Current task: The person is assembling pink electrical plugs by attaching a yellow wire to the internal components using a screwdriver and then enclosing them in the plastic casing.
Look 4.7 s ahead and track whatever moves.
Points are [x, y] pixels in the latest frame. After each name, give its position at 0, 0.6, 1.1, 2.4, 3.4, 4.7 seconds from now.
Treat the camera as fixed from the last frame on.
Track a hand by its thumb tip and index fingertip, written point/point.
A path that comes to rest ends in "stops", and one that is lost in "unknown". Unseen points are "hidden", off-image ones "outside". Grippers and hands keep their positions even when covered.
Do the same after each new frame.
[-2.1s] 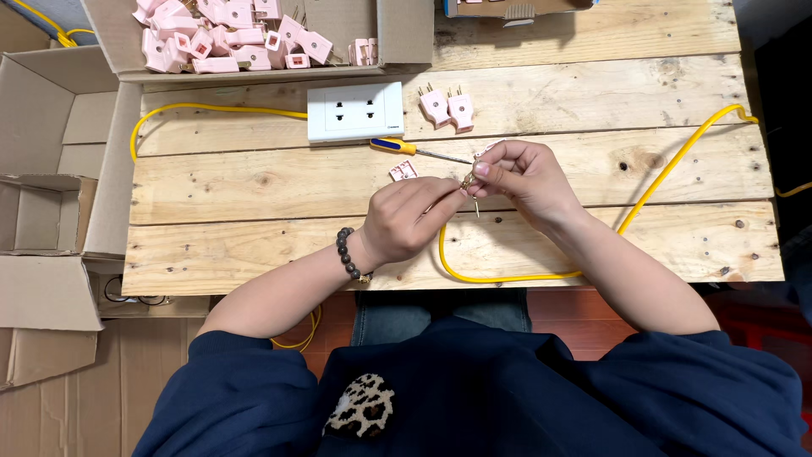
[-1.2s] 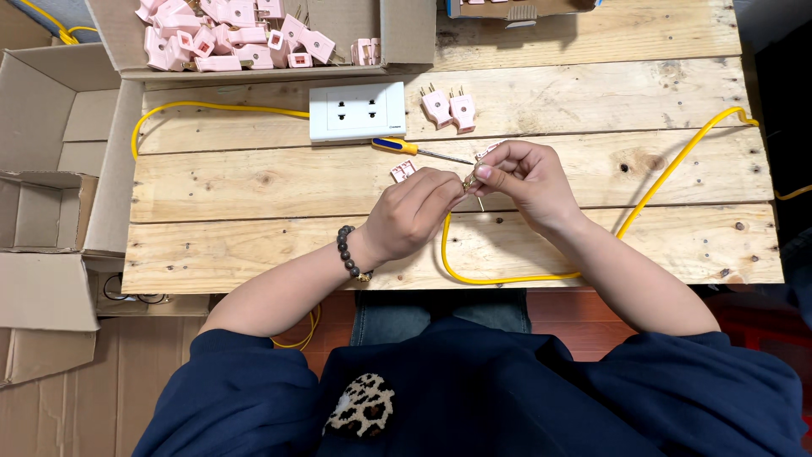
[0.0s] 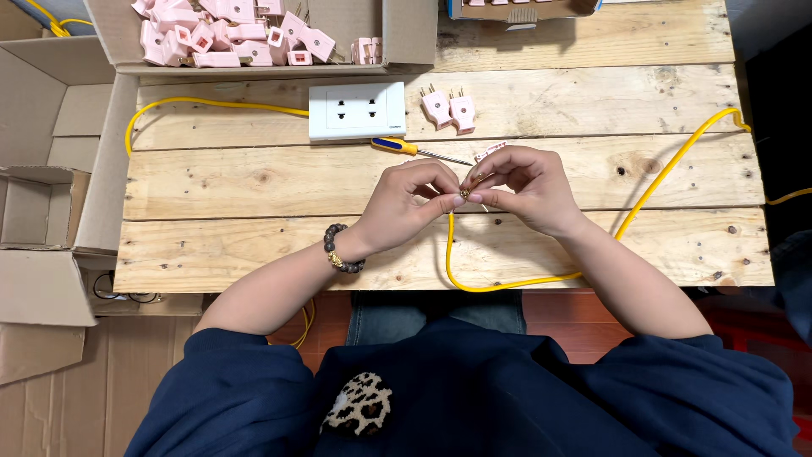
brass plug prongs: [467, 194] [469, 193] [452, 210] [466, 166] [437, 206] [444, 198]
left hand: [462, 196]/[460, 199] [464, 193]/[467, 187] [451, 204]/[452, 211] [455, 170]/[459, 171] [441, 188]/[448, 190] [436, 176]/[444, 181]
right hand: [469, 200]/[475, 180] [470, 199]/[485, 187] [459, 216]/[472, 224] [463, 167]/[456, 155] [440, 224]/[437, 214] [479, 176]/[477, 146]

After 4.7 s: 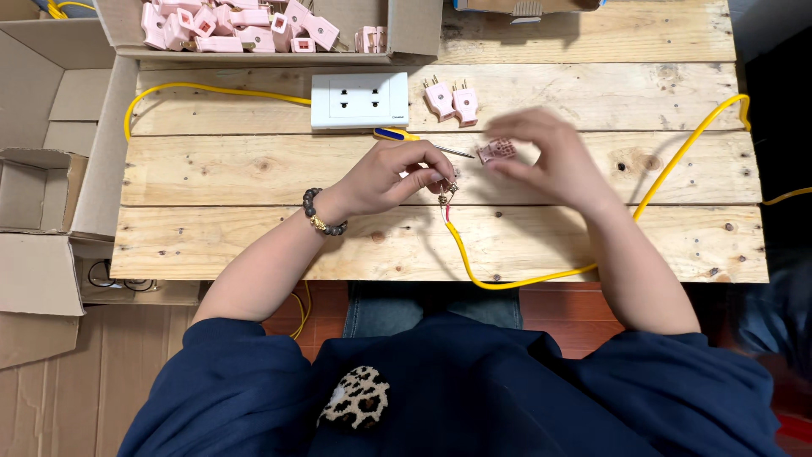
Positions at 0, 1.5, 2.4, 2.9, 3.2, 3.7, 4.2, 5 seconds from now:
brass plug prongs: [448, 193] [457, 181] [456, 187] [479, 145] [485, 128] [480, 137] [468, 150] [458, 167]
pink plug casing half: [496, 151] [471, 191] [470, 200] [488, 160] [488, 145] [481, 157] [477, 176] [469, 180]
left hand: [441, 170]/[449, 176] [448, 168]/[455, 172] [447, 168]/[455, 174] [449, 156]/[449, 153] [494, 210]/[484, 232] [498, 218]/[486, 231] [463, 169]/[472, 163] [449, 160]/[453, 165]
right hand: [483, 172]/[482, 142] [474, 164]/[468, 202] [469, 175]/[466, 215] [484, 143]/[473, 168] [494, 126]/[476, 138] [487, 132]/[466, 160] [471, 149]/[459, 173] [464, 164]/[463, 193]

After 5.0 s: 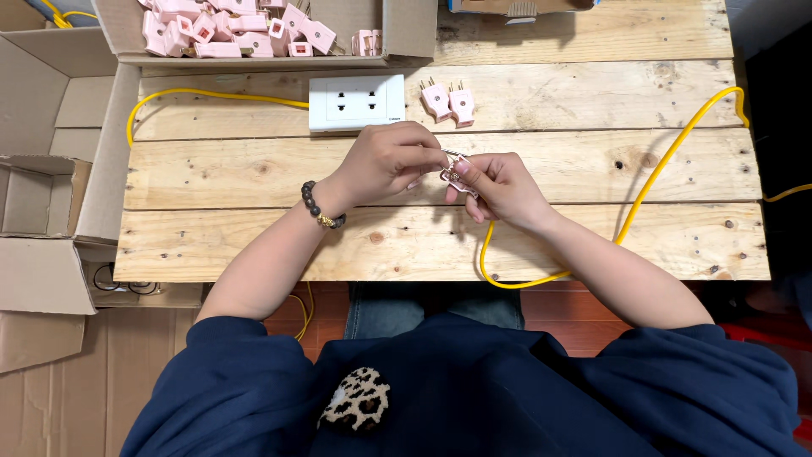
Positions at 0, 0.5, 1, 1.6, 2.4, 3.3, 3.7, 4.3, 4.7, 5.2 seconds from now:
yellow electrical cable: [556, 277] [558, 278] [555, 275] [556, 275] [573, 274] [574, 268] [571, 268] [567, 268] stops
brass plug prongs: [450, 165] [452, 161] [455, 156] [460, 150] [498, 109] [515, 94] [504, 104] [493, 109] [487, 111] [487, 116]
pink plug casing half: [459, 178] [465, 170] [466, 172] [463, 159] [500, 130] [515, 118] [505, 127] [496, 132] [490, 134] [490, 138]
pink plug casing half: [404, 170] [404, 170] [404, 170] [404, 170] [404, 170] [408, 168] [409, 168] [396, 213] [400, 179] [464, 138]
left hand: [441, 158]/[445, 163] [443, 158]/[453, 158] [458, 159]/[463, 185] [444, 145]/[461, 165] [511, 191]/[515, 211] [437, 164]/[434, 154] [416, 189]/[399, 153] [397, 208]/[383, 186] [395, 195]/[398, 176] [450, 144]/[461, 129]
right hand: [456, 162]/[457, 191] [461, 163]/[458, 183] [454, 179]/[449, 189] [459, 164]/[448, 166] [500, 114]/[482, 118] [515, 104]/[497, 107] [503, 113]/[487, 115] [492, 118]/[478, 121] [486, 122]/[473, 123] [482, 131]/[470, 126]

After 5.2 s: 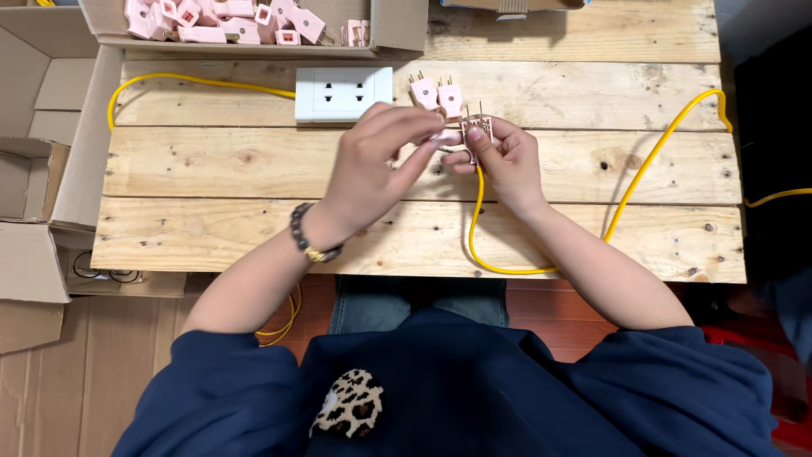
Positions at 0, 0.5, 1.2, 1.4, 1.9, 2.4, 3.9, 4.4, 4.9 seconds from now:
brass plug prongs: [475, 114] [475, 113] [465, 115] [459, 118] [458, 137] [437, 174] [491, 80] [482, 86] [480, 89]
pink plug casing half: [477, 137] [485, 133] [470, 150] [464, 152] [462, 156] [443, 177] [490, 108] [481, 113] [479, 116]
pink plug casing half: [447, 136] [479, 128] [466, 148] [460, 150] [461, 162] [441, 185] [490, 105] [481, 112] [479, 114]
small metal screw: hidden hidden hidden hidden hidden hidden hidden [392, 169] [411, 147]
left hand: [434, 141]/[445, 126] [478, 161]/[492, 136] [458, 173]/[468, 156] [454, 176]/[461, 161] [452, 185]/[458, 177] [450, 195]/[464, 143] [384, 175]/[385, 176] [381, 184]/[379, 185] [375, 180]/[378, 172]
right hand: [469, 129]/[458, 124] [474, 132]/[466, 119] [456, 171]/[457, 117] [451, 182]/[452, 119] [454, 183]/[451, 128] [436, 197]/[428, 168] [482, 118]/[475, 111] [473, 130]/[465, 115] [471, 129]/[465, 115]

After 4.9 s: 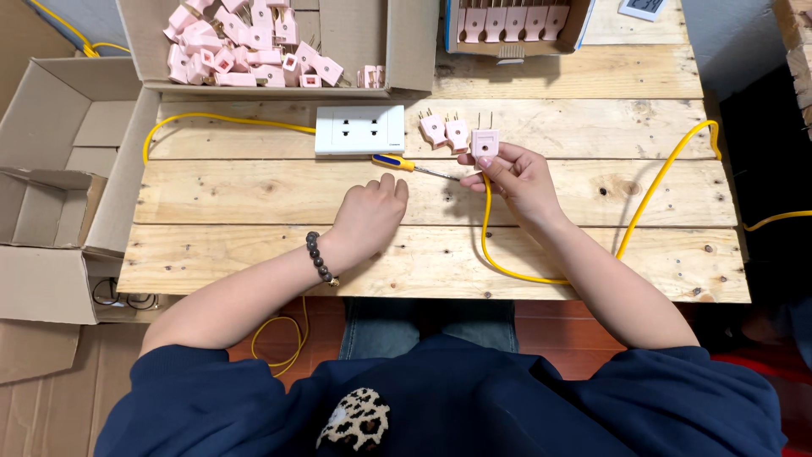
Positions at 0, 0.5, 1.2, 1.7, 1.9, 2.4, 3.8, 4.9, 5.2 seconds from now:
brass plug prongs: [485, 122] [488, 125] [469, 137] [456, 149] [455, 154] [523, 96] [481, 127] [462, 138] [465, 135]
pink plug casing half: [485, 146] [487, 148] [472, 158] [461, 168] [459, 171] [521, 120] [483, 151] [465, 159] [469, 157]
pink plug casing half: [485, 143] [487, 147] [472, 157] [461, 169] [463, 172] [521, 122] [483, 150] [465, 158] [469, 156]
small metal screw: [423, 174] [450, 145] hidden hidden hidden hidden hidden hidden hidden
left hand: [388, 205]/[390, 197] [444, 151]/[451, 140] [461, 174]/[462, 169] [465, 177]/[448, 138] [465, 181]/[462, 151] [471, 187]/[477, 176] [464, 201]/[473, 193] [447, 157]/[431, 143] [445, 152]/[437, 142]
right hand: [478, 157]/[471, 145] [479, 162]/[474, 149] [468, 172]/[464, 155] [459, 187]/[455, 162] [460, 190]/[454, 166] [520, 133]/[505, 129] [479, 163]/[470, 150] [464, 174]/[461, 148] [467, 172]/[465, 147]

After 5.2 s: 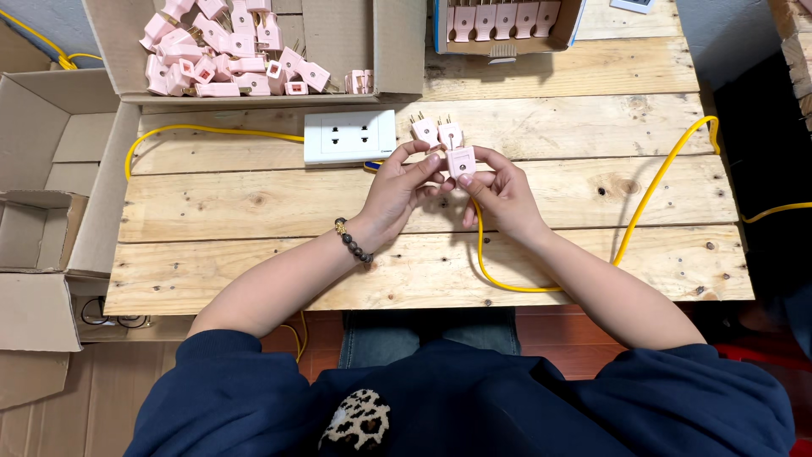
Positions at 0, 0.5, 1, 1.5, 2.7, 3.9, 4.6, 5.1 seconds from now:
yellow and blue screwdriver: [374, 165] [374, 165] [405, 173] [359, 193] [412, 210] [437, 182] hidden hidden
left hand: [437, 159]/[429, 149] [447, 170]/[433, 150] [404, 192]/[409, 167] [345, 199]/[345, 188] [419, 214]/[429, 200] [447, 190]/[439, 187] [469, 189]/[483, 166] [465, 188]/[469, 171]
right hand: [460, 179]/[457, 153] [460, 179]/[457, 157] [466, 175]/[460, 164] [466, 173]/[460, 164] [465, 174]/[460, 163] [452, 180]/[451, 171] [462, 178]/[460, 172] [457, 183]/[455, 176]

